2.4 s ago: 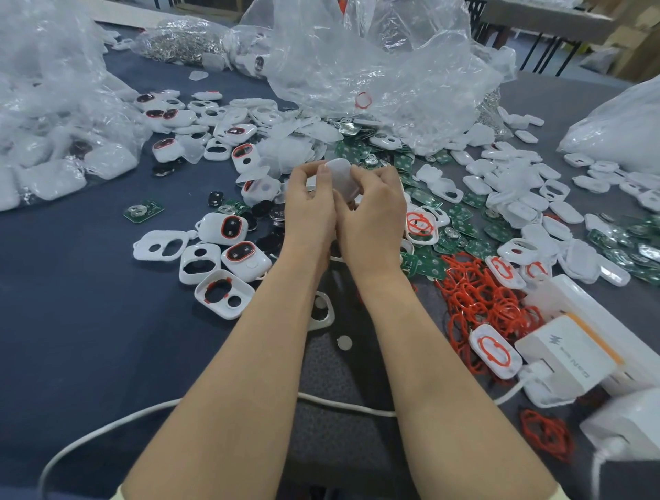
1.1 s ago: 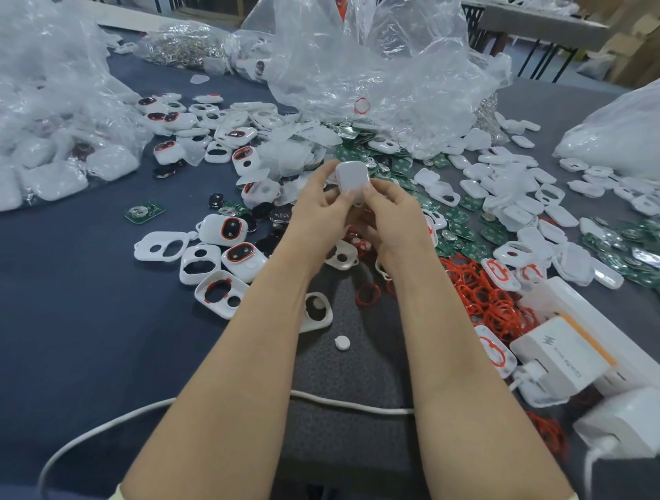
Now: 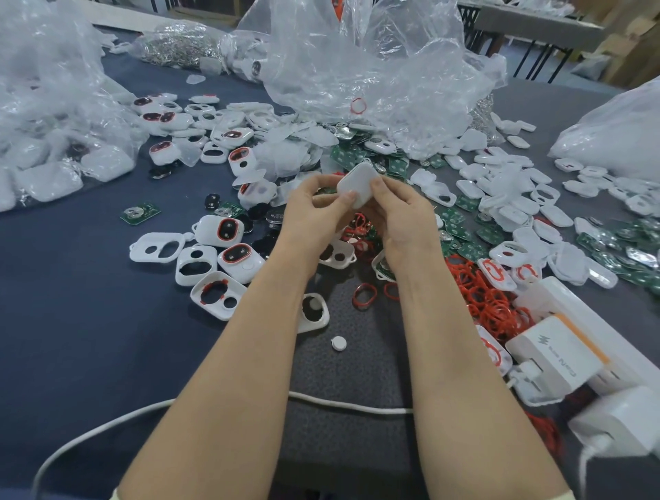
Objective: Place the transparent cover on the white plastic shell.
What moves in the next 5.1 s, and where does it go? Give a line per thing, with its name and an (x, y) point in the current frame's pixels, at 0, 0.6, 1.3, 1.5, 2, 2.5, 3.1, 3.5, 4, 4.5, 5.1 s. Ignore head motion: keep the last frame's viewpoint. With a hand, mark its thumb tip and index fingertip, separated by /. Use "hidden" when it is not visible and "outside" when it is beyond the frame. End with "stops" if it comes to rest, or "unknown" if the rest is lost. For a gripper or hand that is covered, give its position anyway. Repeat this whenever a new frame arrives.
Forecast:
assembled white device with red-rimmed black face: (358, 183) (352, 171) (358, 192) (358, 187) (354, 183) (356, 180) (343, 180) (348, 180) (347, 184) (351, 181) (352, 182)
left hand: (352, 194)/(349, 184) (345, 186)/(338, 179) (348, 190)/(353, 183) (347, 186)/(353, 179) (343, 180)/(343, 181) (347, 188)/(348, 174) (336, 177)/(330, 172) (339, 181)/(336, 175) (338, 184)/(334, 182) (349, 186)/(344, 174) (350, 190)/(347, 185)
right hand: (371, 186)/(364, 184) (349, 183)/(338, 183) (367, 178)/(362, 174) (373, 171)/(361, 167) (374, 172)/(360, 172) (377, 172)/(361, 185) (352, 186)/(351, 171) (347, 195)/(349, 184) (348, 192)/(350, 187) (357, 173)/(358, 165) (362, 177)/(361, 164)

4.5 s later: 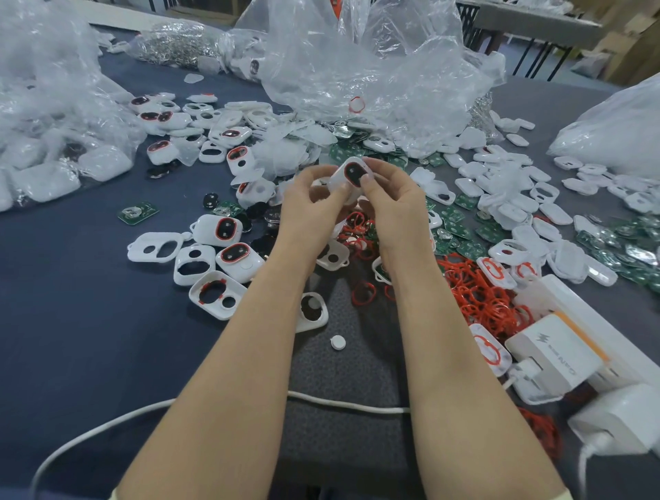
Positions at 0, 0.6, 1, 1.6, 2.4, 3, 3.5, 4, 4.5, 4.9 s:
assembled white device with red-rimmed black face: (350, 179) (351, 180) (368, 179) (358, 180) (365, 183) (360, 180) (354, 181) (360, 181) (359, 183) (365, 184)
left hand: (347, 185)/(342, 172) (348, 188)/(346, 183) (361, 192)/(360, 185) (354, 186)/(348, 185) (354, 190)/(354, 185) (352, 189)/(349, 184) (345, 187)/(342, 181) (349, 192)/(350, 180) (350, 190)/(350, 182) (359, 190)/(356, 186)
right hand: (356, 172)/(357, 164) (361, 175)/(359, 162) (353, 177)/(355, 176) (356, 179)/(347, 175) (350, 183)/(353, 184) (355, 180)/(348, 176) (347, 190)/(339, 179) (348, 182)/(345, 179) (345, 186)/(344, 181) (354, 185)/(353, 182)

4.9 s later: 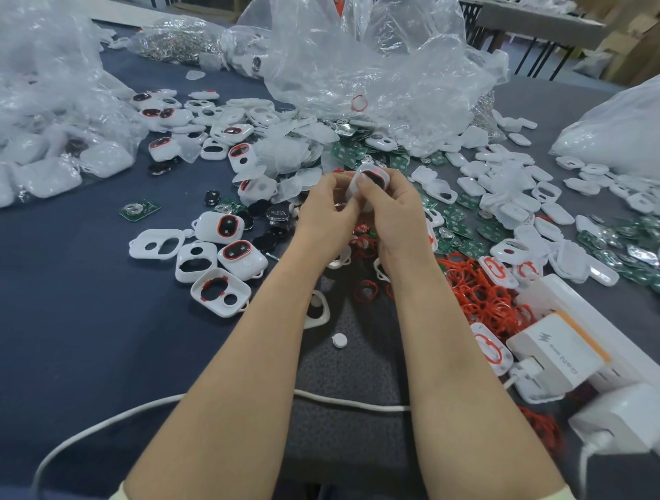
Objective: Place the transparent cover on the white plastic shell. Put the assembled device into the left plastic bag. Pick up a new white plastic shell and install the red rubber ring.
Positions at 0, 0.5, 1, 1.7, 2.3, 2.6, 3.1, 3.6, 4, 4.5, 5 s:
assembled white device with red-rimmed black face: (367, 182) (359, 179) (357, 177) (370, 182) (348, 170) (198, 107) outside stops
left hand: (361, 188)/(358, 185) (352, 187)/(351, 183) (350, 186)/(348, 179) (362, 189)/(363, 188) (341, 178)/(340, 176) (172, 105)/(184, 115) (8, 104)/(10, 94) (120, 127)/(117, 113) (148, 140)/(149, 130) (229, 155)/(234, 152) (247, 181)/(247, 170)
right hand: (356, 184)/(355, 180) (356, 182)/(345, 172) (351, 184)/(341, 172) (357, 180)/(357, 176) (350, 172)/(336, 172) (189, 113)/(191, 126) (84, 92)/(67, 81) (216, 161)/(223, 146) (221, 173)/(235, 157) (282, 162)/(268, 146) (348, 184)/(341, 174)

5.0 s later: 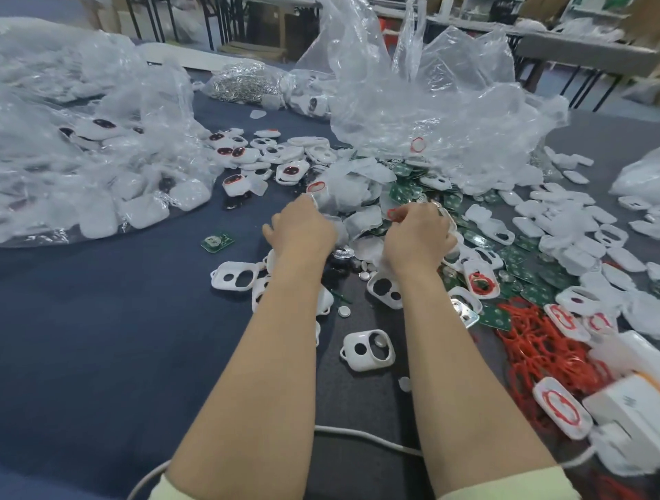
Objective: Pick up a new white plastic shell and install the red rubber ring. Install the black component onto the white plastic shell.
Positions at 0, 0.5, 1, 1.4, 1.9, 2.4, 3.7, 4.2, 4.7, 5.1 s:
white plastic shell with two holes: hidden (319, 154) (417, 202) (428, 219) (419, 219) (421, 218) (416, 220) (420, 216) (422, 213) (323, 184)
red rubber ring: (393, 214) (399, 203) (448, 221) (431, 229) (424, 229) (425, 226) (417, 225) (418, 224) (423, 223) (327, 181)
left hand: (312, 217)/(310, 206) (317, 154)/(322, 155) (413, 212)/(421, 213) (417, 224)/(423, 226) (412, 222)/(417, 225) (418, 222)/(417, 226) (413, 222)/(412, 227) (406, 222)/(416, 223) (412, 217)/(414, 222) (314, 173)/(315, 183)
right hand: (406, 222)/(397, 211) (401, 204)/(398, 202) (453, 220)/(453, 211) (445, 226)/(442, 223) (438, 227)/(432, 225) (438, 229)/(431, 226) (428, 225)/(425, 227) (424, 224)/(414, 225) (415, 219)/(421, 223) (371, 235)/(362, 230)

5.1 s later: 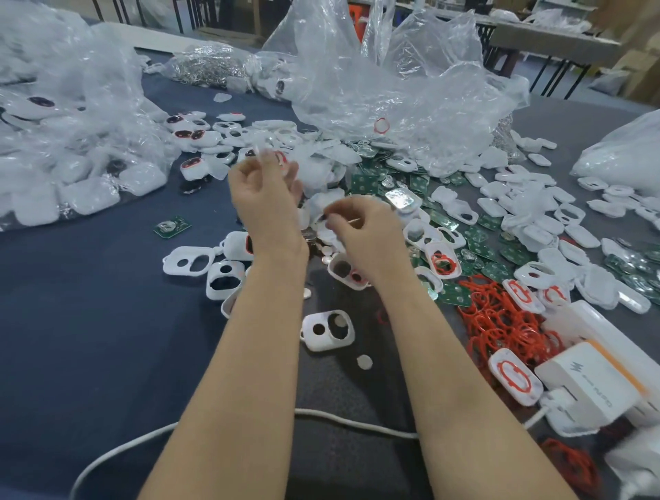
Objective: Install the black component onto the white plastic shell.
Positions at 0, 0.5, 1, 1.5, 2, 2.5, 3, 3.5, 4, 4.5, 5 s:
white plastic shell with two holes: (276, 163) (234, 173) (378, 197) (370, 195) (375, 200) (377, 201) (373, 204) (385, 188) (393, 196) (348, 201) (335, 198)
red rubber ring: (280, 159) (238, 177) hidden hidden hidden hidden hidden hidden (392, 188) (346, 196) (332, 192)
black oval component: hidden hidden (397, 199) (377, 204) (374, 207) (379, 204) (372, 208) (382, 198) (392, 188) (346, 196) (332, 192)
left hand: (267, 151)/(268, 161) (223, 179)/(250, 178) (383, 197)/(367, 198) (362, 195)/(357, 196) (363, 198)/(374, 186) (373, 204)/(378, 198) (371, 213)/(368, 207) (361, 181)/(389, 188) (352, 183)/(368, 186) (347, 206)/(352, 195) (329, 193)/(333, 187)
right hand: (331, 216)/(322, 211) (299, 206)/(296, 207) (400, 200)/(399, 190) (384, 203)/(387, 199) (382, 204)/(380, 199) (384, 204)/(383, 195) (380, 204)/(385, 198) (386, 185)/(380, 189) (406, 192)/(410, 180) (389, 208)/(384, 187) (375, 257)/(376, 251)

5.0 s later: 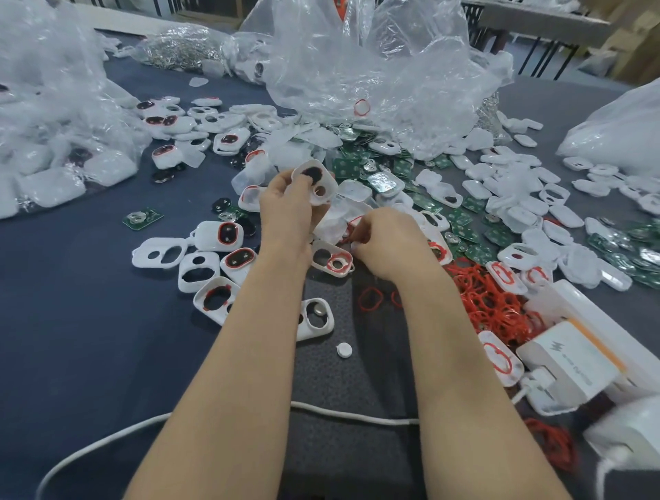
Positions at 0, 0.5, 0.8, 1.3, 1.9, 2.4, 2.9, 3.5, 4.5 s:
white plastic shell with two holes: (315, 182) (327, 176) (330, 184) (336, 186) (342, 183) (349, 180) (351, 182) (338, 182) (333, 189)
red rubber ring: (310, 176) (321, 170) (325, 177) (331, 181) (337, 178) (345, 178) (346, 178) (333, 177) (329, 185)
black oval component: (310, 176) (321, 170) (325, 177) (331, 181) (337, 178) (345, 178) (346, 178) (333, 177) (329, 185)
left hand: (308, 178)/(311, 171) (322, 172)/(318, 168) (324, 176)/(323, 175) (332, 181)/(329, 175) (341, 190)/(335, 172) (351, 193)/(345, 175) (348, 193)/(345, 175) (336, 190)/(333, 170) (330, 193)/(332, 177)
right hand: (358, 243)/(359, 237) (360, 184)/(363, 177) (362, 185)/(361, 179) (369, 191)/(362, 173) (361, 184)/(361, 183) (361, 188)/(358, 188) (355, 187)/(364, 185) (366, 176)/(367, 182) (392, 180)/(388, 174)

